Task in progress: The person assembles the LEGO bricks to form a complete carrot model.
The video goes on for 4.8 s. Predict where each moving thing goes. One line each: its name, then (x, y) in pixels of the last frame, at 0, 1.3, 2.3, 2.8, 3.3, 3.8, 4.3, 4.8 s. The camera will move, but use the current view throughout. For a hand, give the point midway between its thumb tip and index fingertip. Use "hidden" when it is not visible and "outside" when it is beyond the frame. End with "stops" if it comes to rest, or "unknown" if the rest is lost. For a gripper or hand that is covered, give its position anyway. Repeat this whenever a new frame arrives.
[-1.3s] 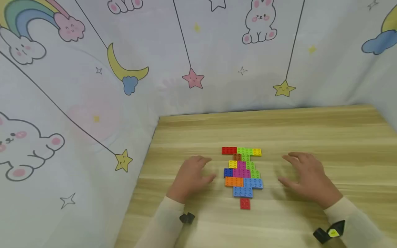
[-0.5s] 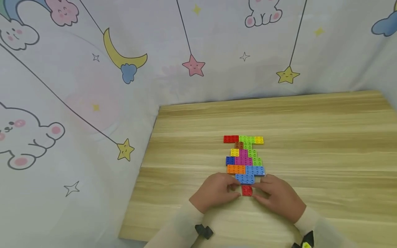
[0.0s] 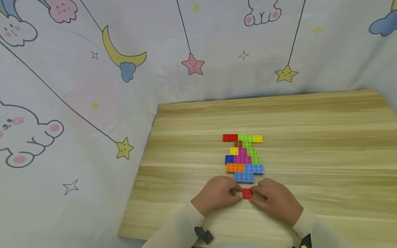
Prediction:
light blue long brick: (244, 178) (245, 179) (248, 191) (248, 192) (249, 192) (248, 193) (248, 185) (248, 184)
left hand: (237, 193) (235, 180) (237, 191) (237, 192) (238, 193) (238, 193) (238, 186) (234, 179)
right hand: (245, 194) (246, 180) (247, 193) (248, 193) (248, 193) (248, 193) (247, 186) (258, 172)

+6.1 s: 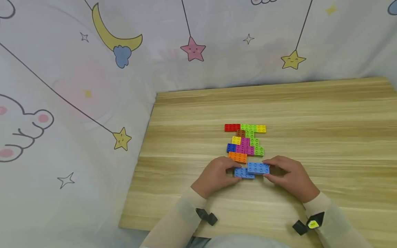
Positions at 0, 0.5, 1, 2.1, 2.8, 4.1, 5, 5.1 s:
orange long brick: (238, 157) (238, 157) (238, 157) (238, 157) (238, 157) (239, 159) (235, 166) (235, 168)
left hand: (238, 174) (238, 173) (238, 174) (238, 174) (229, 161) (229, 159) (225, 166) (224, 168)

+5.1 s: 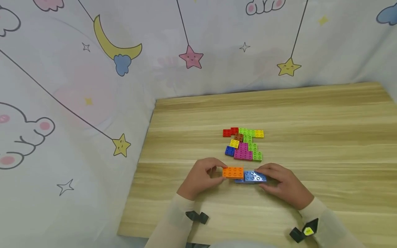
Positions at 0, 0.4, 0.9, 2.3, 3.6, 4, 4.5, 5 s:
light blue long brick: (255, 176) (255, 177) (256, 177) (256, 178) (253, 179) (251, 176) (251, 175) (247, 173)
lime green square brick: (257, 156) (257, 156) (257, 156) (257, 156) (257, 156) (257, 156) (257, 156) (257, 166)
left hand: (223, 172) (225, 176) (225, 176) (227, 180) (238, 178) (236, 177) (242, 175) (240, 173)
right hand: (252, 179) (252, 179) (252, 179) (251, 180) (250, 177) (257, 157) (254, 157) (253, 167)

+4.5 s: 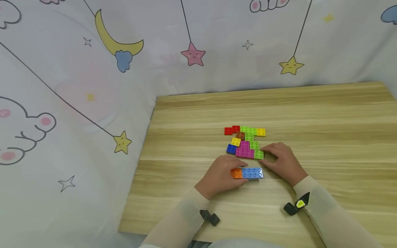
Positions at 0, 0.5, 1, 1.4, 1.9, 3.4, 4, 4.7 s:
light blue long brick: (252, 173) (248, 171) (247, 170) stops
lime green square brick: (259, 154) (259, 164) (256, 168) stops
left hand: (244, 173) (242, 171) (242, 171) (242, 171) (242, 171) (241, 172) (235, 172) (234, 171)
right hand: (255, 155) (255, 165) (252, 169) (251, 168) (248, 164) (255, 157) (246, 154) (253, 152)

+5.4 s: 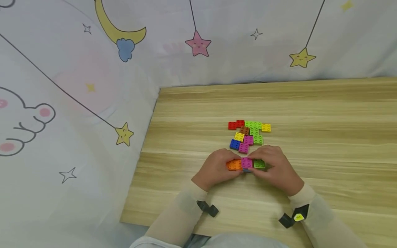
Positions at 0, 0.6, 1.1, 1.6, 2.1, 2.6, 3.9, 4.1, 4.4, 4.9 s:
dark blue square brick: (234, 145) (234, 145) (234, 145) (234, 145) (234, 145) (234, 145) (234, 145) (235, 145) (234, 145) (237, 160)
left hand: (239, 166) (239, 166) (238, 167) (239, 166) (239, 166) (239, 167) (231, 144) (231, 145) (230, 145) (233, 161)

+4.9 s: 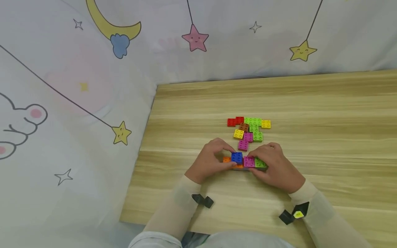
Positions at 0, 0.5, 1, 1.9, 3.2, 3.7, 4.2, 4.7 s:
magenta square brick: (243, 145) (243, 145) (243, 145) (243, 145) (243, 145) (244, 146) (241, 145) (230, 151)
left hand: (232, 158) (236, 161) (236, 162) (237, 164) (236, 145) (238, 147) (236, 146) (225, 150)

